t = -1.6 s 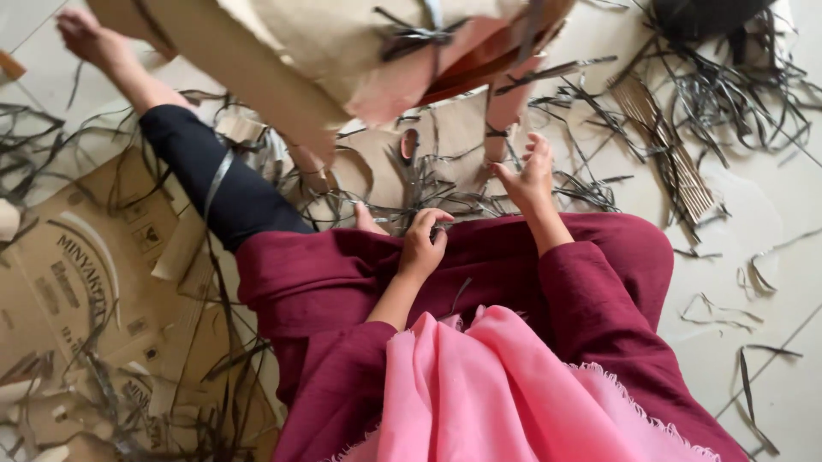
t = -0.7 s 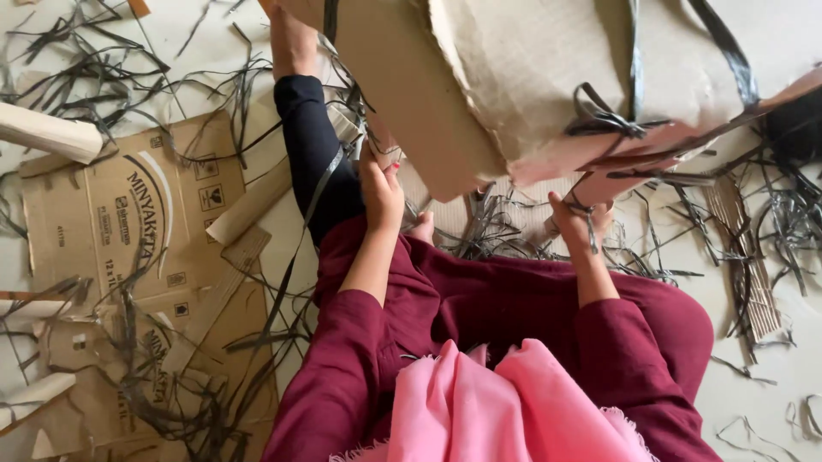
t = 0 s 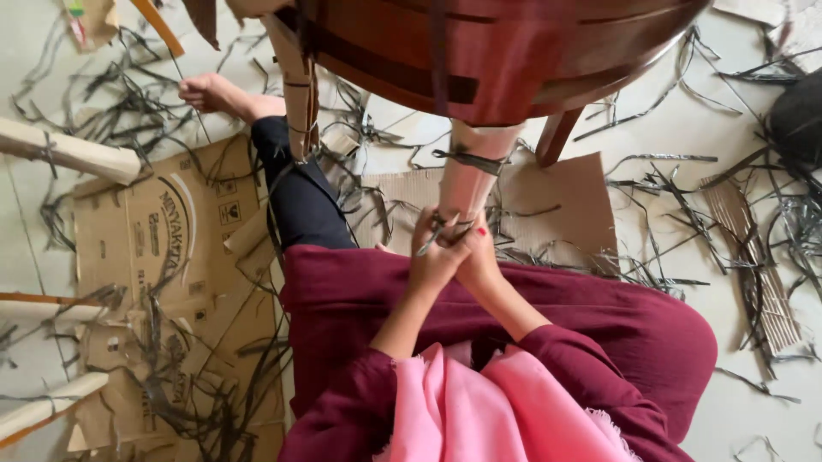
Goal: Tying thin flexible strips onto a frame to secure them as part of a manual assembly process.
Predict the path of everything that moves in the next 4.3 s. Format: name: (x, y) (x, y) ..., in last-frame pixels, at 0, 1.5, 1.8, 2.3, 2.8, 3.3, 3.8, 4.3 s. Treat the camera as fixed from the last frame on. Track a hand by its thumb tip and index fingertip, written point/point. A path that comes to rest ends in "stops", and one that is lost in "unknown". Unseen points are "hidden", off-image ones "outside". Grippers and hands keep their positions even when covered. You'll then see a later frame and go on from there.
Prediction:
wooden chair with cardboard-covered top: (475, 64) (370, 98) (350, 103) (348, 45) (404, 62) (453, 118) (415, 140) (415, 140)
left hand: (481, 232)/(457, 216) (402, 238)/(371, 220) (398, 239)/(367, 224) (397, 212)/(366, 196) (367, 189)/(346, 177) (370, 182)/(354, 175) (407, 240)/(362, 228) (460, 291)/(465, 281)
right hand: (446, 236)/(449, 224) (519, 146)/(529, 163) (526, 151)/(533, 144) (548, 167)/(558, 144) (520, 196)/(540, 180) (505, 213)/(522, 187) (503, 249)/(526, 221) (485, 299)/(483, 290)

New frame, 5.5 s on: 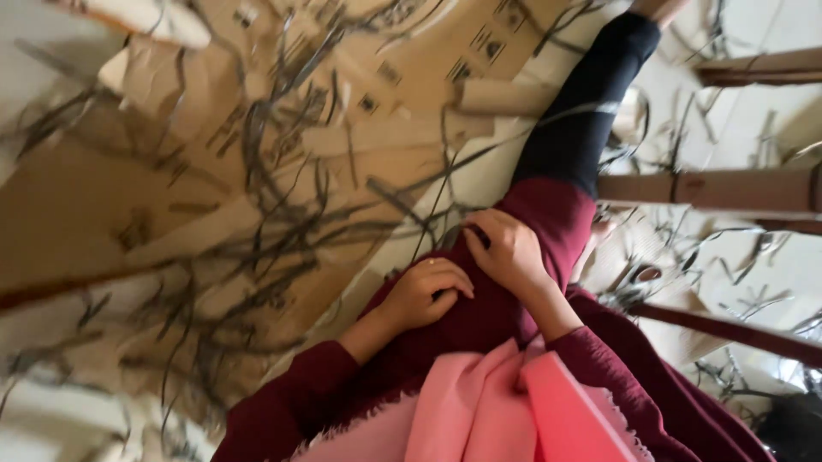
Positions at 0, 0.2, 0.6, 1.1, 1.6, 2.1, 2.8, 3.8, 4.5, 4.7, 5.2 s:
short corrugated cardboard strip: (503, 98) (503, 98) (502, 82) (492, 114) (446, 158) (385, 178) (383, 327) (274, 338) stops
long flat cardboard strip: (180, 237) (180, 237) (180, 237) (180, 237) (180, 237) (180, 237) (180, 237) (180, 237) (275, 218) (289, 186) (269, 216)
glossy wooden chair with wrapped legs: (58, 141) (58, 141) (58, 141) (58, 141) (58, 141) (58, 141) (58, 141) (58, 141) outside outside (59, 153)
tangled bunch of black plastic strips: hidden hidden hidden hidden hidden hidden (304, 212) (304, 212) (344, 192) (364, 198) (351, 228)
left hand: (458, 289)/(471, 297) (463, 239)/(477, 247) (455, 163)/(467, 168) (456, 169)/(453, 140) (443, 204)/(437, 179) (390, 221)/(394, 206) (394, 353)/(356, 318) (196, 303)/(142, 324) (160, 229)/(83, 261) (150, 240)/(85, 262) (167, 249)/(109, 277)
right hand: (465, 233)/(464, 223) (472, 185)/(467, 172) (499, 118)/(488, 78) (505, 119)/(502, 127) (434, 199)/(425, 207) (403, 249)/(407, 222) (415, 278)/(394, 278) (280, 244)/(242, 197) (357, 217)/(359, 200) (394, 213)/(377, 195) (371, 301)/(347, 256)

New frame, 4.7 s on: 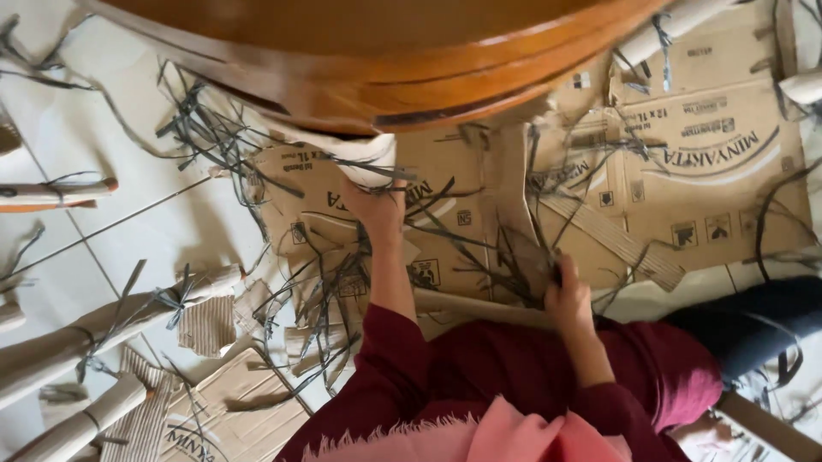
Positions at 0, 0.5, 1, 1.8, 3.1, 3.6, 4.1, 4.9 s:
short corrugated cardboard strip: (475, 309) (475, 309) (528, 279) outside outside outside (739, 450) (739, 450)
long flat cardboard strip: (511, 205) (489, 215) (481, 189) (800, 384) (739, 338) (789, 320) (810, 393) outside
glossy wooden chair with wrapped legs: (385, 54) (420, 68) outside stops
tangled bunch of black plastic strips: (529, 250) (509, 265) (533, 254) (694, 406) (655, 368) (659, 395) (658, 426) (679, 432)
left hand: (411, 166)/(365, 147) (412, 181)/(364, 167) (487, 295)/(488, 268) (680, 377)/(689, 368) (665, 330)/(657, 294) (696, 391)/(703, 365) (679, 393)/(691, 387) outside
right hand: (553, 282)/(554, 260) (488, 330)/(499, 284) (551, 295)/(555, 289) outside outside/(726, 457) outside outside (698, 452)/(707, 454)

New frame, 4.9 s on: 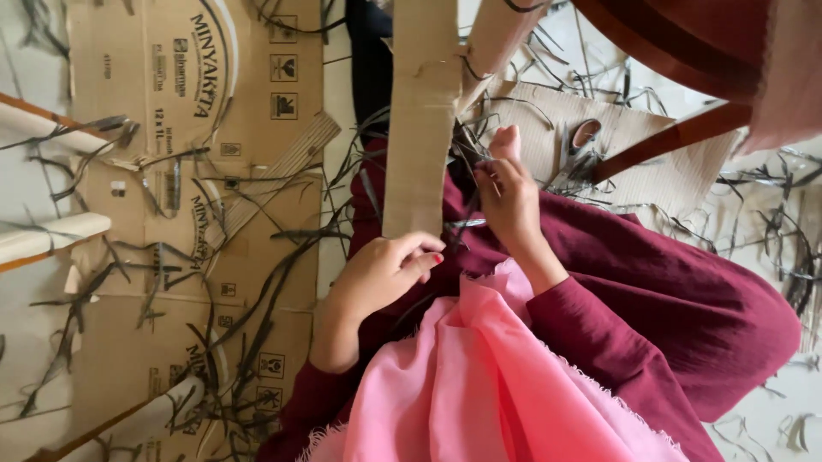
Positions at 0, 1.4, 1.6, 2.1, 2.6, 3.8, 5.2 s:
short corrugated cardboard strip: (462, 144) (462, 144) (463, 165) (494, 150) (702, 163) (741, 173) (750, 117)
long flat cardboard strip: (421, 115) (657, 173) stops
tangled bunch of black plastic strips: (469, 173) (478, 182) (480, 209) (511, 185) (520, 209) stops
thin black plastic tie strip: hidden hidden hidden (549, 172) (645, 169) (799, 135) (818, 113)
left hand: (438, 255)/(440, 253) (463, 186)/(483, 158) (456, 178)/(469, 178) (504, 172)/(517, 173) (478, 190)/(495, 168) (713, 193)/(744, 151) (703, 132)/(704, 116)
right hand: (476, 174)/(479, 166) (478, 202)/(490, 195) (526, 170)/(514, 151) (536, 198)/(547, 146) (765, 167)/(774, 160) (726, 175)/(771, 167) (798, 99)/outside

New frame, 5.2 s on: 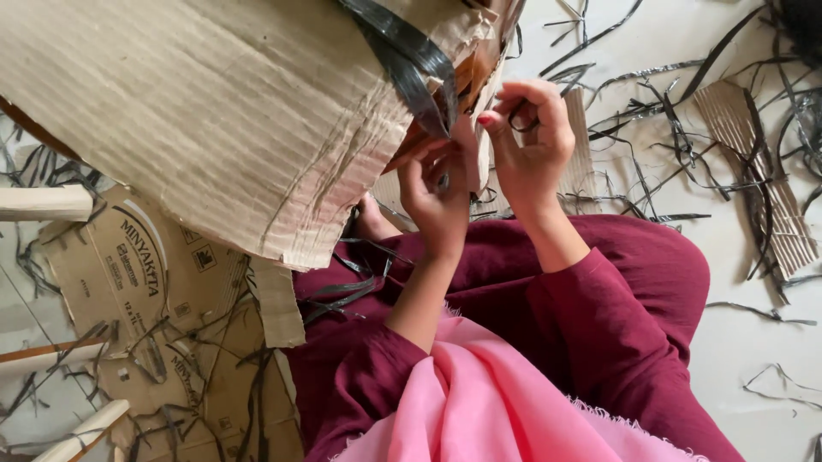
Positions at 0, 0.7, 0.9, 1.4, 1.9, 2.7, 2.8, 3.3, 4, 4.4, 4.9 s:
short corrugated cardboard strip: (479, 128) (483, 119) (485, 120) (481, 118) (482, 116) (471, 134) (471, 137) (473, 137) (478, 119) (490, 108) (484, 118)
thin black plastic tie strip: (505, 113) (533, 84) (553, 109) (518, 113) (539, 47) (482, 124) (480, 126) (467, 138) (437, 167) (482, 128) (498, 133)
left hand: (458, 155)/(443, 146) (481, 138)/(461, 155) (485, 140)/(458, 154) (480, 134)/(455, 143) (482, 134)/(459, 149) (471, 153)/(452, 152) (452, 158)/(439, 155) (429, 131)/(442, 128) (463, 170)/(475, 165) (490, 145)/(493, 128) (478, 148)/(493, 121)
right hand: (484, 108)/(507, 95) (564, 144)/(553, 81) (564, 129)/(562, 112) (548, 169)/(533, 121) (558, 89)/(555, 85) (470, 127)/(469, 117) (462, 129)/(473, 127) (448, 140)/(469, 122) (463, 121)/(488, 116) (491, 159)/(494, 130) (506, 122)/(507, 133)

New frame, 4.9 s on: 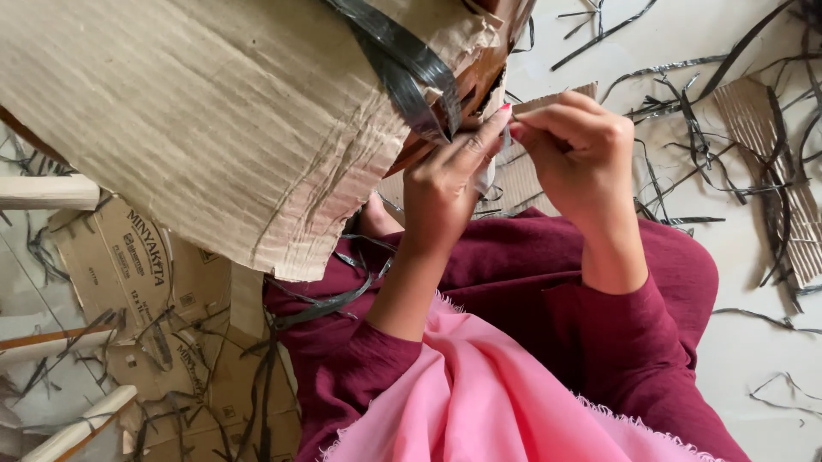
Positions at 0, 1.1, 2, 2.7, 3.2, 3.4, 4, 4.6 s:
thin black plastic tie strip: (506, 132) (522, 138) (504, 139) (520, 140) (477, 149) (480, 127) (476, 135) (489, 126)
left hand: (485, 147)/(502, 120) (498, 149)/(515, 132) (508, 159)/(514, 162) (505, 156)/(510, 158) (442, 152)/(437, 143) (430, 148)/(421, 139) (453, 141)/(454, 130) (435, 144)/(466, 149)
right hand: (515, 121)/(516, 133) (506, 157)/(506, 162) (497, 134)/(503, 120) (515, 140)/(520, 133) (502, 152)/(503, 164) (537, 123)/(516, 143) (521, 107)/(502, 124) (536, 119)/(511, 123)

